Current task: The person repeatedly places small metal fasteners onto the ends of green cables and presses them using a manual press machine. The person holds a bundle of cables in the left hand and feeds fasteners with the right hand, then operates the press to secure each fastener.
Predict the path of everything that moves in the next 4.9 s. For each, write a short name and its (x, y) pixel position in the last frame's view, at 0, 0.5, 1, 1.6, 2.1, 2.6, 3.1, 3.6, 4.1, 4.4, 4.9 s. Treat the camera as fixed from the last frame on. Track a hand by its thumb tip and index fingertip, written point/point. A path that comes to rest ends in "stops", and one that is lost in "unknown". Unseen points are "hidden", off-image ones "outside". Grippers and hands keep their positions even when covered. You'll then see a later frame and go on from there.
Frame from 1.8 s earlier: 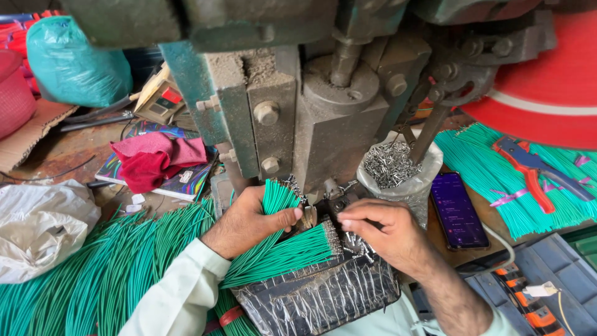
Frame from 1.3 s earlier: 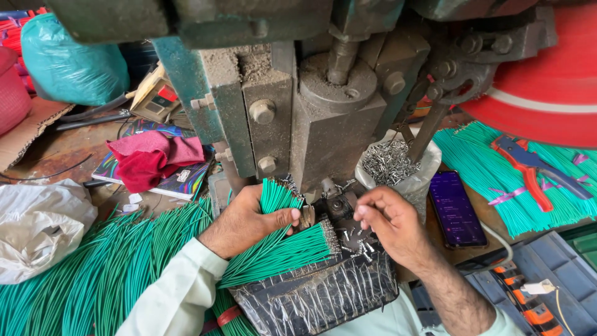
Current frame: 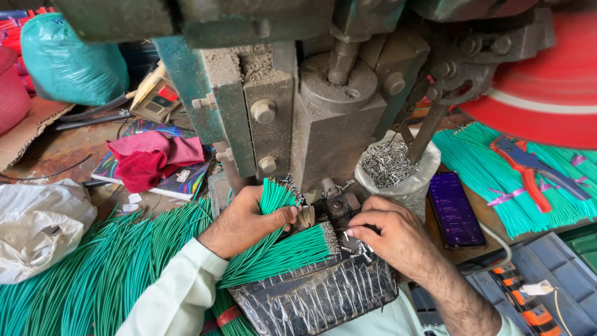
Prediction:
right hand: (352, 231)/(354, 226) (331, 206)/(321, 203) (321, 205)/(317, 202) (364, 231)/(360, 227) (325, 205)/(317, 200) (319, 207)/(317, 205) (360, 238)/(355, 232) (330, 205)/(323, 194) (319, 206)/(319, 205) (339, 223)/(331, 218) (352, 219)/(344, 211)

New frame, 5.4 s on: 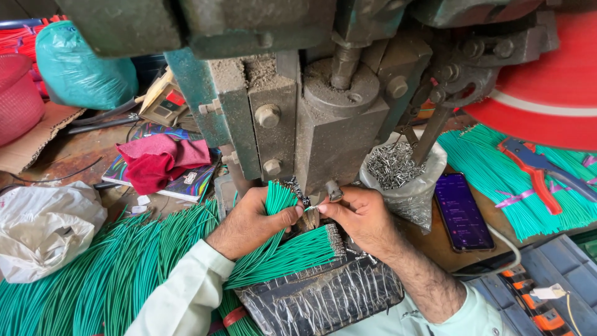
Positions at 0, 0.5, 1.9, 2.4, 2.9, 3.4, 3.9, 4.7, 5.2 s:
single green cable: (309, 208) (312, 223) hidden hidden hidden hidden hidden hidden hidden
small metal fastener: (316, 206) (326, 219) hidden hidden hidden hidden hidden hidden hidden
right hand: (324, 208)/(319, 206) (337, 223)/(329, 216) (325, 211)/(321, 207) (360, 251)/(366, 242) (333, 206)/(326, 200) (324, 209)/(321, 207) (355, 240)/(356, 235) (324, 209)/(320, 205) (346, 236)/(338, 228)

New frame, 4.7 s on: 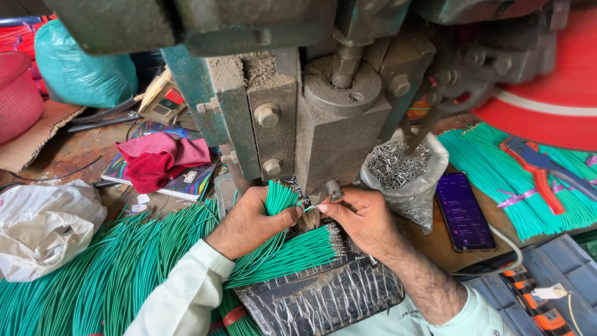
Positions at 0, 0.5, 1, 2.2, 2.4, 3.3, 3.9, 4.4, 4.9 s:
single green cable: hidden hidden hidden hidden hidden hidden hidden (310, 207) (314, 224)
small metal fastener: hidden hidden hidden (374, 249) (358, 226) (314, 205) hidden hidden hidden
right hand: (324, 208)/(319, 204) (346, 235)/(338, 227) (345, 216)/(339, 209) (374, 250)/(376, 244) (365, 230)/(357, 218) (325, 215)/(320, 207) (357, 228)/(348, 216) (325, 207)/(321, 202) (339, 221)/(332, 216)

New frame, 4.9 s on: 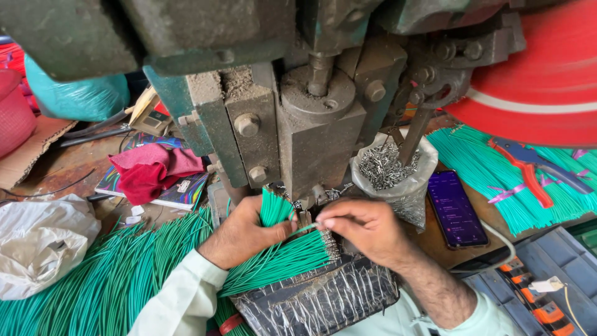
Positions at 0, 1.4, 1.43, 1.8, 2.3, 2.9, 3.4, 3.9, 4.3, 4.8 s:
small metal fastener: hidden hidden hidden hidden hidden (348, 230) (318, 206) (313, 215) (310, 222) (309, 226)
right hand: (330, 225)/(323, 220) (355, 215)/(354, 210) (351, 214)/(349, 208) (321, 213)/(315, 207) (318, 211)/(313, 207) (353, 234)/(350, 225) (335, 210)/(326, 206) (316, 212)/(314, 210) (332, 230)/(327, 225) (331, 210)/(325, 209)

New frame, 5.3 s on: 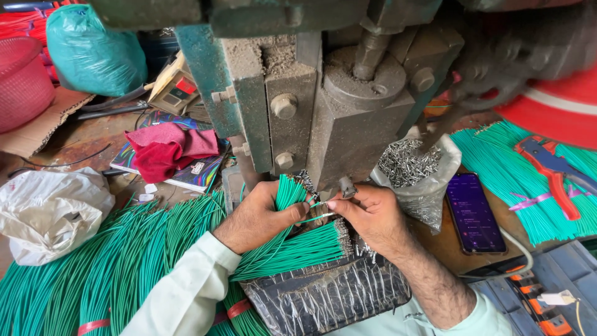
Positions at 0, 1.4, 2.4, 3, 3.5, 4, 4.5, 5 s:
right hand: (333, 204)/(331, 203) (341, 206)/(334, 200) (377, 230)/(376, 222) (333, 204)/(328, 201) (340, 215)/(333, 207) (377, 216)/(375, 215) (340, 202)/(333, 197) (334, 201)/(332, 199)

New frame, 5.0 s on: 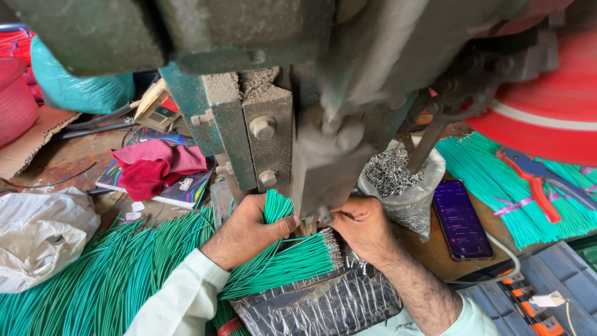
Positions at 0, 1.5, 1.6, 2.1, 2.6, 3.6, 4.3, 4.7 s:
right hand: (322, 215)/(319, 213) (323, 219)/(322, 221) (322, 217)/(322, 220) (327, 228)/(322, 220) (360, 250)/(368, 250) (321, 219)/(317, 215) (363, 235)/(360, 231) (327, 216)/(321, 211)

